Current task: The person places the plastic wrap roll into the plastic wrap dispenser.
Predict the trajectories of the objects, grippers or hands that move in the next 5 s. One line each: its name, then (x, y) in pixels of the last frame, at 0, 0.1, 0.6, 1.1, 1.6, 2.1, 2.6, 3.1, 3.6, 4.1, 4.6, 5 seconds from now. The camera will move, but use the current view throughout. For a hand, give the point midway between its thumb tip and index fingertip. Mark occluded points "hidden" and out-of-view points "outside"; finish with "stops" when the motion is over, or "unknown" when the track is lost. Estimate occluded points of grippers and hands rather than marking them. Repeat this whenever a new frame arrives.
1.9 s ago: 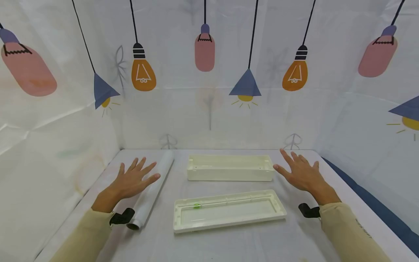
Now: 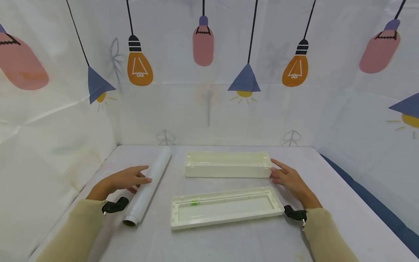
plastic wrap roll: (153, 181) (153, 181) (154, 182) (154, 182) (153, 181) (153, 178) (153, 170) (162, 164) (169, 152) (173, 144) (174, 142) (184, 137)
left hand: (148, 176) (148, 176) (151, 177) (153, 178) (152, 178) (149, 174) (151, 164) (162, 159) (169, 149) (171, 144) (177, 140) (184, 140)

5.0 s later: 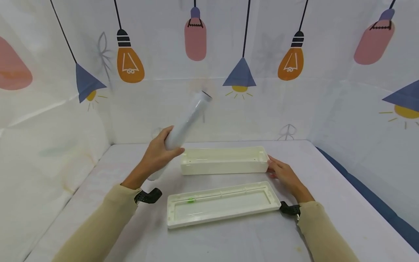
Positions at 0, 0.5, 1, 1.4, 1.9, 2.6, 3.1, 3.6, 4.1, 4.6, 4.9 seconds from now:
plastic wrap roll: (178, 135) (188, 139) (196, 144) (202, 148) (207, 150) (210, 150) (213, 150) (219, 151) (220, 152) (223, 153) (223, 154)
left hand: (179, 138) (189, 140) (196, 144) (203, 148) (210, 151) (214, 152) (217, 152) (222, 152) (223, 154) (226, 154) (227, 154)

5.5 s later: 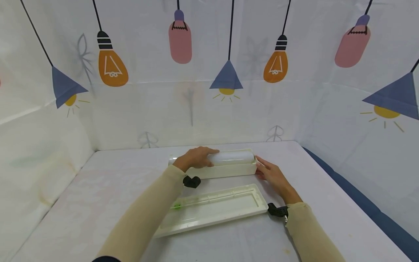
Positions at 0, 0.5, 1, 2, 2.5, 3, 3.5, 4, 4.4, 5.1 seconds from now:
left hand: (217, 159) (217, 160) (217, 160) (216, 161) (216, 161) (214, 158) (207, 155) (194, 162) (180, 174) (161, 192)
right hand: (258, 160) (259, 160) (259, 160) (258, 161) (259, 160) (258, 160) (258, 160) (259, 160) (260, 165) (255, 182)

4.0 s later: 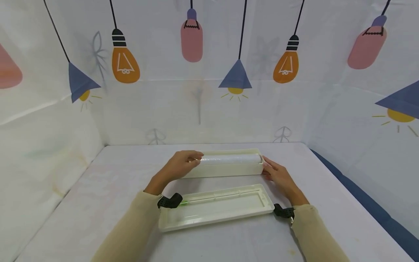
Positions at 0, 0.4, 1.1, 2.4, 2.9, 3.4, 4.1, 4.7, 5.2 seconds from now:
white dispenser lid with green label: (217, 207) (217, 207) (217, 207) (217, 207) (214, 203) (213, 199) (211, 191) (211, 184) (212, 180)
left hand: (202, 159) (188, 171) (169, 188) (167, 203) (166, 196) (164, 189) (162, 180) (158, 176) (160, 175)
right hand: (266, 161) (267, 165) (262, 182) (261, 190) (260, 185) (261, 179) (261, 177) (262, 173) (264, 170)

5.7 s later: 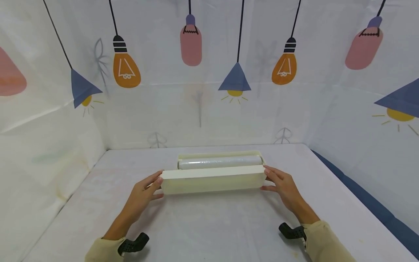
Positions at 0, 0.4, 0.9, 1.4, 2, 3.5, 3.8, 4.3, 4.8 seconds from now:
white dispenser lid with green label: (213, 180) (215, 177) (217, 172) (219, 166) (217, 160) (219, 154) stops
left hand: (162, 176) (164, 176) (165, 173) (168, 169) (165, 165) (172, 161) (175, 163) stops
right hand: (265, 170) (267, 168) (272, 164) (274, 161) (271, 154) (268, 152) (270, 151) (267, 152) (265, 153)

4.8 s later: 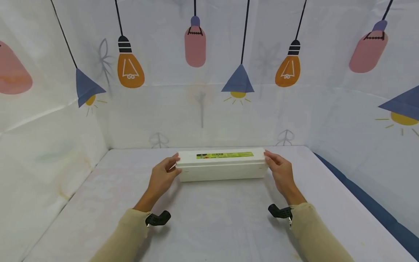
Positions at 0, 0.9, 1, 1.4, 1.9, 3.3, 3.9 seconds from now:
left hand: (179, 166) (181, 166) (181, 166) (181, 167) (181, 165) (179, 152) (178, 154)

